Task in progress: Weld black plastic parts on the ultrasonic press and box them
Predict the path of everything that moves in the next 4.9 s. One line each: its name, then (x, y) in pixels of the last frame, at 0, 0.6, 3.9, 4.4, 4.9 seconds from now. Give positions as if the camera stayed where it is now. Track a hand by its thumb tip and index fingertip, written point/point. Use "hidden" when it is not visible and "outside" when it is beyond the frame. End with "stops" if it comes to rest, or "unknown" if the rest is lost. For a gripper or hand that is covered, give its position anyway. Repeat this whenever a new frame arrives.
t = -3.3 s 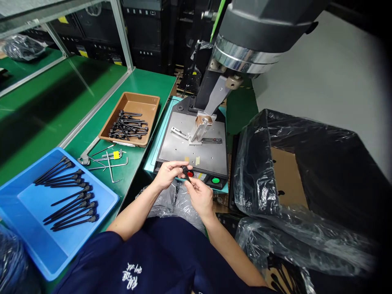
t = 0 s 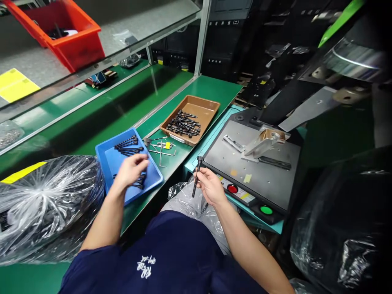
black plastic stem part: (197, 176) (194, 168) (208, 199) (205, 197) (224, 195)
black plastic stem part: hidden (189, 166) (125, 166) stops
small black plastic cap: hidden hidden hidden outside (215, 173)
left hand: (149, 163)/(149, 159) (193, 173)/(193, 169) (17, 224)/(29, 214) outside (218, 175)/(213, 170)
right hand: (197, 172)/(197, 170) (193, 167)/(193, 165) (206, 201)/(202, 201) (204, 198)/(200, 200) (225, 200)/(217, 198)

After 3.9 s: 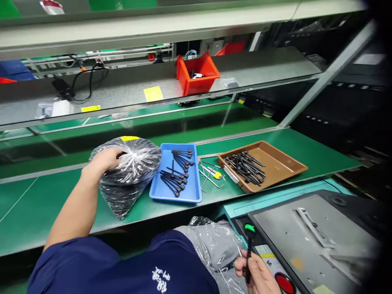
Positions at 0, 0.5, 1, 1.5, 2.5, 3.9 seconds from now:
black plastic stem part: (249, 255) (247, 250) (292, 273) (327, 277) (327, 269) outside
small black plastic cap: hidden (112, 144) (279, 234) (314, 261) hidden hidden
left hand: (117, 160)/(121, 158) (118, 147)/(121, 141) (284, 238)/(275, 230) (306, 258)/(314, 258) (301, 256)/(320, 253) outside/(367, 285)
right hand: (248, 255)/(238, 252) (245, 250)/(235, 249) (278, 274)/(263, 265) (297, 281)/(285, 269) (296, 270)/(283, 263) outside/(325, 282)

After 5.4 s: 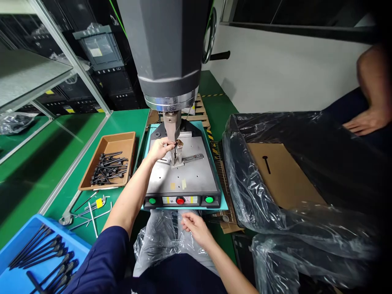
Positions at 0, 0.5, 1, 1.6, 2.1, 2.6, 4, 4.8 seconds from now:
clear plastic film sheet: (168, 238) (168, 238) (175, 234) (194, 221) (184, 203) (180, 209) (178, 162) (181, 172)
left hand: (175, 146)/(175, 146) (177, 142)/(174, 145) (170, 139)/(166, 137) (181, 207)/(174, 204) (164, 208)/(161, 200) (152, 200)/(140, 192) (161, 137)/(164, 137) (179, 150)/(176, 142)
right hand: (183, 218)/(181, 218) (203, 212)/(202, 211) (197, 226)/(197, 224) (202, 223)/(196, 209) (212, 180)/(211, 179) (214, 197)/(219, 199) (189, 131)/(193, 137) (209, 131)/(208, 135)

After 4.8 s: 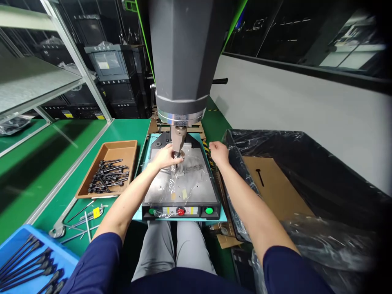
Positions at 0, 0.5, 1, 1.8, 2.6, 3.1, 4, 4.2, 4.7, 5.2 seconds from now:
clear plastic film sheet: (183, 181) (181, 181) (181, 183) (179, 177) (179, 177) (179, 177) (179, 177) (176, 176) (175, 180) (175, 266)
left hand: (182, 160)/(179, 152) (181, 160)/(175, 156) (174, 154)/(168, 146) (150, 210)/(143, 203) (151, 212)/(143, 203) (151, 214)/(143, 203) (151, 201)/(145, 192) (155, 196)/(149, 187) (151, 199)/(150, 195) (143, 253)/(143, 235)
right hand: (210, 143)/(208, 147) (214, 194)/(211, 194) (217, 207)/(215, 205) (211, 212)/(218, 202) unknown

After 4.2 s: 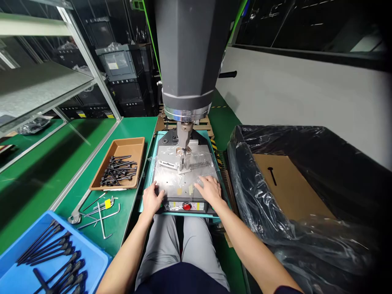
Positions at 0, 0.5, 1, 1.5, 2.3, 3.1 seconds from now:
black plastic stem part: hidden hidden (184, 154) (184, 154) (183, 173) (173, 210)
clear plastic film sheet: (183, 171) (181, 174) (181, 253) (179, 260) (180, 254) (180, 254)
left hand: (162, 190)/(156, 182) (157, 192)/(156, 189) (150, 242)/(150, 226) (138, 272)/(139, 251) (157, 230)/(159, 219) (168, 216)/(169, 207)
right hand: (197, 184)/(199, 178) (207, 197)/(205, 199) outside (183, 254)/(182, 248) (184, 165)/(184, 162) (170, 217)/(173, 202)

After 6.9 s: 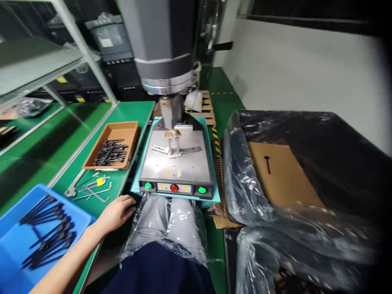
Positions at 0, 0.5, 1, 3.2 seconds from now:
left hand: (135, 207)/(136, 206) (153, 205)/(155, 203) (173, 201)/(178, 191) outside

